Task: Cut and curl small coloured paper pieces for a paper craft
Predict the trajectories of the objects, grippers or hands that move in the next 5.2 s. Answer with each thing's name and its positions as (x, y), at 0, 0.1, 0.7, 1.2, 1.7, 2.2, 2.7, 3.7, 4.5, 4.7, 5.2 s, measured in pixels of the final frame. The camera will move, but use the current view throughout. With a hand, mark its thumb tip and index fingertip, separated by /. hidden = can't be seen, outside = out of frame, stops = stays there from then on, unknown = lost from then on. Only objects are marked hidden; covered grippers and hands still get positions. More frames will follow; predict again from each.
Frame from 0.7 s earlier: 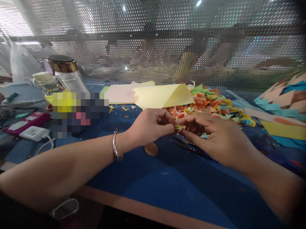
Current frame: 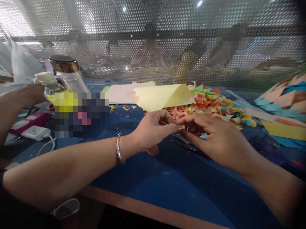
left hand: (178, 130)/(172, 127) (180, 129)/(172, 127) (184, 132)/(176, 126) (175, 135)/(174, 132) (172, 132)/(170, 131) (173, 132)/(173, 131) (172, 130)/(173, 126) (172, 133)/(169, 131) (172, 133)/(173, 133) (173, 132)/(172, 132) (176, 132)/(173, 131)
right hand: (180, 130)/(175, 128) (180, 130)/(176, 128) (184, 128)/(179, 127) (184, 130)/(177, 129) (184, 129)/(176, 128) (186, 128)/(179, 127) (183, 128)/(181, 129) (183, 129)/(179, 134) (186, 130)/(182, 136) (186, 130)/(179, 134) (186, 130)/(183, 137)

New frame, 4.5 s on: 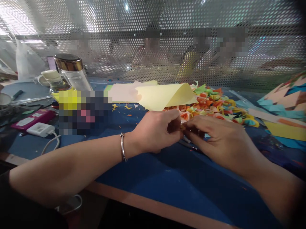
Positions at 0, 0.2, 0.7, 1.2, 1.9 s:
right hand: (188, 128)/(185, 134) (189, 128)/(181, 132) (189, 129)/(185, 136) (185, 130)/(186, 137) (182, 134)/(184, 141)

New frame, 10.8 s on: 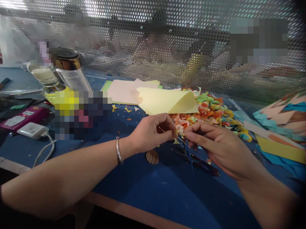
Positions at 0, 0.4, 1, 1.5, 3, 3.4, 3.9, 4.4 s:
left hand: (172, 135)/(173, 132) (171, 136)/(174, 135) (169, 136)/(174, 137) (171, 135)/(174, 136) (173, 129)/(171, 130) (172, 130)/(170, 130) (174, 126)/(168, 127) (166, 121)/(164, 122)
right hand: (185, 133)/(185, 138) (185, 133)/(185, 138) (182, 133)/(183, 139) (181, 134)/(181, 135) (179, 134)/(179, 134) (181, 133)/(179, 134) (210, 119)/(211, 120) (228, 115)/(228, 119)

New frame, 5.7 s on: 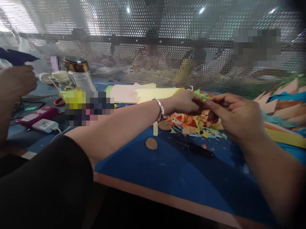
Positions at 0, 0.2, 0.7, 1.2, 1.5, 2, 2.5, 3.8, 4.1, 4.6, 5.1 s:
larger brown cardboard disc: (164, 125) (164, 125) (164, 125) (166, 126) (177, 114) (197, 105) (194, 107) (187, 111) stops
pale yellow paper sheet: (158, 95) (158, 95) (158, 95) (158, 95) (158, 95) (158, 95) (164, 99) (160, 78) (162, 85) (155, 89) (158, 90)
left hand: (200, 112)/(204, 111) (208, 90)/(213, 92) (182, 111)/(182, 112) (169, 130)/(162, 121) (172, 115)/(178, 109) (142, 97)/(145, 91) (151, 104)/(162, 103) (146, 77)/(144, 61) (148, 77)/(147, 65) (147, 86)/(144, 79) (161, 95)/(156, 85)
right hand: (205, 103)/(207, 106) (222, 96)/(225, 98) (200, 109)/(201, 109) (179, 126)/(181, 127) (183, 114)/(185, 114) (199, 105)/(200, 109) (196, 108)/(198, 112) (187, 111)/(191, 115) (186, 110)/(188, 115) (188, 109)/(185, 114) (189, 108)/(187, 113)

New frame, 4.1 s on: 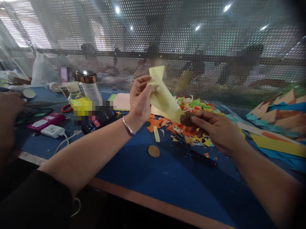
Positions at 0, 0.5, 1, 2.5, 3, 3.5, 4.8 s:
larger brown cardboard disc: (188, 119) (189, 120) (188, 119) (181, 136) (188, 137) (194, 125) (181, 127)
pale yellow paper sheet: (164, 95) (157, 99) (161, 100) (184, 110) (175, 105) (173, 103) (177, 100)
left hand: (151, 88)/(150, 77) (150, 95)/(146, 88) (163, 104)/(158, 94) (168, 103)/(173, 107) (159, 100)/(162, 103) (160, 100)/(160, 103) (177, 119)/(182, 126)
right hand: (187, 118)/(190, 123) (189, 117)/(186, 121) (190, 116)/(189, 121) (182, 134)/(182, 126) (188, 136)/(185, 138) (195, 123)/(190, 127) (184, 128)/(182, 124)

